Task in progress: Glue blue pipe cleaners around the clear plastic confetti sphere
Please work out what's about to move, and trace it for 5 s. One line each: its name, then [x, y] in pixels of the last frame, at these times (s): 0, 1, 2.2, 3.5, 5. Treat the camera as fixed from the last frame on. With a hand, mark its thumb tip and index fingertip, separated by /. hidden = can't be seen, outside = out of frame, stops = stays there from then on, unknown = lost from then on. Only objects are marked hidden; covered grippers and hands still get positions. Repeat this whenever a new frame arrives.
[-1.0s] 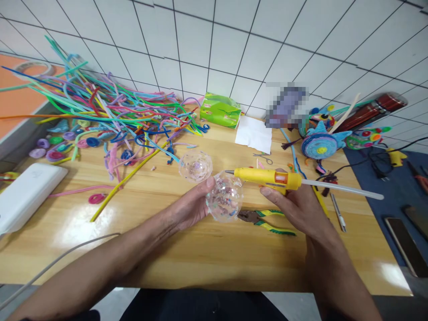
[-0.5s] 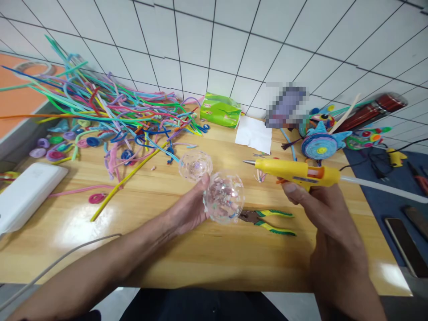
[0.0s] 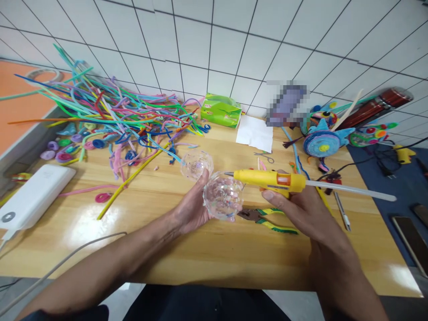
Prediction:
yellow hot glue gun: [284, 179] [256, 201] [250, 200] [260, 178] [364, 175]
clear plastic confetti hemisphere: [223, 196] [221, 191] [195, 173] [202, 179] [232, 206]
left hand: [209, 168]/[235, 184] [209, 167]/[232, 176] [169, 165]/[199, 151] [182, 169]/[204, 157] [219, 182]/[241, 189]

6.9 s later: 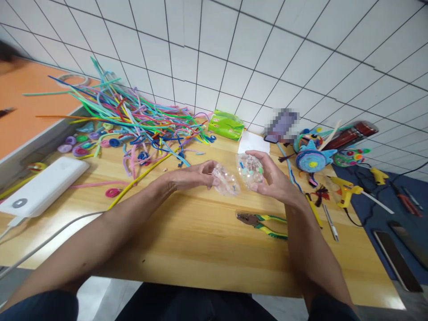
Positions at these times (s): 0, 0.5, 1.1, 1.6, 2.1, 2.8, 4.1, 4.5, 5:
clear plastic confetti hemisphere: [250, 170] [245, 174] [240, 175] [237, 174] [238, 173] [240, 175] [241, 177] [238, 175] [234, 175]
left hand: [220, 184]/[223, 172] [227, 166]/[236, 170] [226, 167]/[236, 172] [230, 171]/[230, 163] [236, 187]/[229, 161] [236, 194]/[232, 159] [234, 193]/[234, 158] [230, 175]/[229, 151] [223, 161]/[227, 159]
right hand: [249, 188]/[246, 155] [243, 190]/[241, 159] [239, 190]/[238, 160] [239, 190]/[235, 159] [236, 181]/[236, 157] [236, 188]/[236, 157] [233, 192]/[238, 159] [234, 189]/[239, 154] [232, 178]/[233, 159]

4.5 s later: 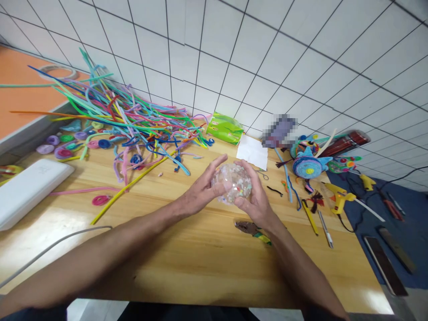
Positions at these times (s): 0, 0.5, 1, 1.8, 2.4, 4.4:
clear plastic confetti hemisphere: [239, 185] [234, 183] [231, 186] [224, 192] [222, 193] [256, 167]
clear plastic confetti hemisphere: [225, 181] [223, 181] [220, 183] [214, 191] [212, 192] [246, 163]
left hand: [232, 185]/[230, 157] [224, 168]/[227, 165] [220, 173]/[223, 167] [217, 179]/[222, 174] [212, 173]/[221, 176] [252, 155]/[252, 150]
right hand: [236, 200]/[241, 162] [233, 187]/[233, 165] [232, 196]/[232, 166] [230, 186]/[223, 172] [225, 193]/[220, 174] [236, 178]/[265, 152]

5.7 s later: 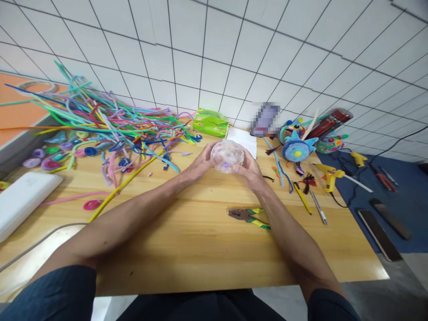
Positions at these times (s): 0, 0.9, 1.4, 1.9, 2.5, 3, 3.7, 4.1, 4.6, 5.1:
clear plastic confetti hemisphere: [230, 159] [239, 152] [233, 155] [232, 156] [230, 151] [227, 153] [225, 154] [228, 152] [226, 153] [225, 156]
clear plastic confetti hemisphere: [224, 154] [234, 148] [225, 152] [225, 153] [224, 148] [219, 150] [218, 152] [220, 151] [217, 151] [216, 154]
left hand: [220, 154]/[224, 143] [226, 162]/[229, 144] [225, 162]/[220, 141] [220, 152]/[221, 151] [213, 144]/[215, 142] [212, 141]/[221, 145] [211, 140]/[221, 156] [219, 153]/[219, 141] [217, 167]/[217, 141] [218, 169]/[219, 143]
right hand: [232, 166]/[231, 144] [247, 150]/[225, 155] [244, 150]/[236, 148] [242, 151]/[233, 150] [234, 159]/[238, 144] [232, 159]/[236, 146] [234, 157]/[235, 148] [232, 158]/[237, 147] [227, 162]/[232, 145] [225, 164]/[229, 148]

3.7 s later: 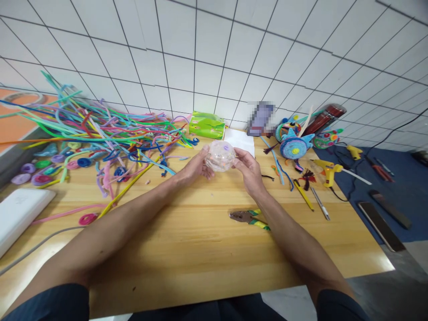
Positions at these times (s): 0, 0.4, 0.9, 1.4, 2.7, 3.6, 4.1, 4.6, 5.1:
clear plastic confetti hemisphere: [223, 157] [226, 154] [224, 155] [223, 158] [221, 168] [221, 170] [223, 172] [218, 173] [218, 174]
clear plastic confetti hemisphere: [216, 155] [217, 153] [215, 153] [214, 156] [216, 165] [216, 168] [218, 170] [214, 170] [213, 171]
pink pipe cleaner: hidden hidden hidden hidden hidden hidden [149, 119] [140, 94] [186, 111]
left hand: [208, 144]/[219, 158] [217, 156]/[216, 143] [216, 170]/[214, 144] [217, 172]/[216, 145] [224, 180]/[214, 154] [228, 183]/[214, 152] [230, 186]/[219, 155] [216, 170]/[211, 150] [216, 161]/[215, 166]
right hand: [232, 159]/[233, 150] [231, 160]/[235, 148] [225, 165]/[229, 147] [223, 167]/[226, 150] [247, 216]/[240, 203] [184, 129]/[185, 134] [166, 123]/[167, 130] [170, 106]/[179, 111] [210, 140]/[213, 148]

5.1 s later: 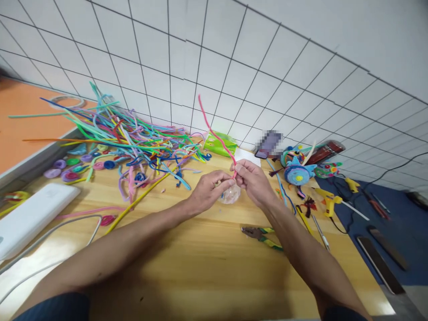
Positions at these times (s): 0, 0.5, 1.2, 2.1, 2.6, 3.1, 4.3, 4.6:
yellow hot glue gun: [330, 200] [330, 200] [330, 200] [330, 200] [330, 200] [330, 200] [360, 184] [281, 189]
pink pipe cleaner: [214, 136] [262, 153] [270, 191] [301, 181] [275, 183] [243, 202] stops
left hand: [234, 182]/[232, 186] [250, 213]/[234, 223] [247, 225]/[235, 234] [251, 221]/[238, 232] [240, 224]/[226, 235] [224, 207]/[219, 177] [228, 203]/[227, 175] [229, 201]/[225, 175]
right hand: [234, 164]/[232, 170] [253, 189]/[248, 195] [266, 191]/[260, 191] [254, 210]/[250, 213] [250, 206]/[245, 208] [258, 208]/[255, 206] [337, 189]/[341, 191] [263, 191]/[270, 190]

